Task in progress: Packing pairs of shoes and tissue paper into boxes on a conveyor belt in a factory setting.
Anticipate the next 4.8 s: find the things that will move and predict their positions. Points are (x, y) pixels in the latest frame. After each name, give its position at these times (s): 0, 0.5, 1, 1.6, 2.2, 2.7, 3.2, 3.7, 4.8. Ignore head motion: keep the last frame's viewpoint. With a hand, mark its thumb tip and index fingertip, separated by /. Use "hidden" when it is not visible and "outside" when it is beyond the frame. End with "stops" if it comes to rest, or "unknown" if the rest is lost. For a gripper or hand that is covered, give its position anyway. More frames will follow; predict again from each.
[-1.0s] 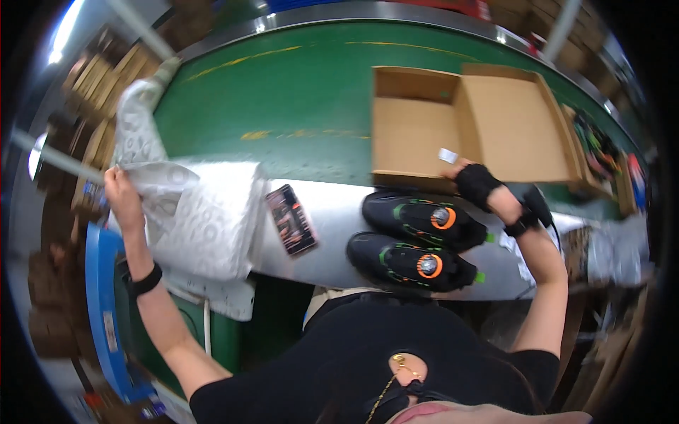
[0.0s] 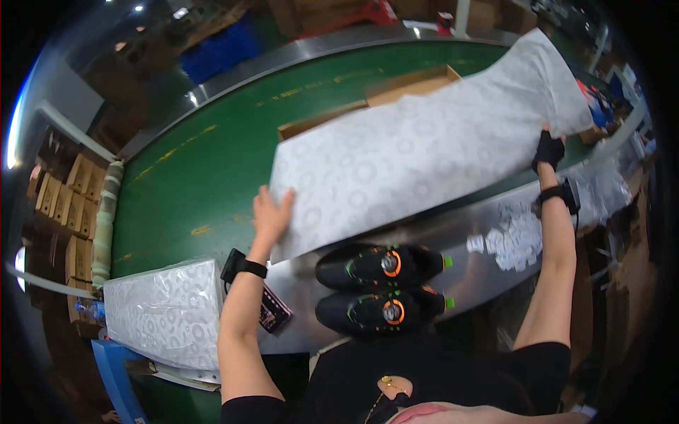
brown cardboard shoe box: (371, 104) (371, 104) (371, 104) (371, 104) (355, 163) (354, 166) (361, 152) (355, 156) (316, 177)
white patterned tissue paper sheet: (414, 154) (420, 155) (381, 143) (368, 130) (364, 148) (361, 152) (361, 152) (361, 152) hidden
black and green sneaker: (380, 312) (380, 312) (338, 279) (336, 213) (332, 217) (328, 219) (328, 219) (328, 219) hidden
black and green sneaker: (380, 266) (380, 266) (380, 266) (380, 266) (380, 266) (383, 258) (318, 179) (336, 165) hidden
left hand: (290, 194)/(265, 188) (311, 192)/(313, 196) (268, 188)/(266, 188) (303, 124)/(314, 134) (344, 211)/(338, 201) (380, 281)/(379, 237) (304, 159)/(320, 163) (325, 155)/(330, 177) (266, 188)/(286, 186)
right hand: (544, 123)/(556, 130) (417, 321)/(426, 305) (389, 283)/(384, 263) (328, 186)/(323, 186) (417, 196)/(424, 175) (415, 195)/(416, 173) (445, 205)/(447, 196) (407, 186)/(400, 185) (385, 191)/(365, 173)

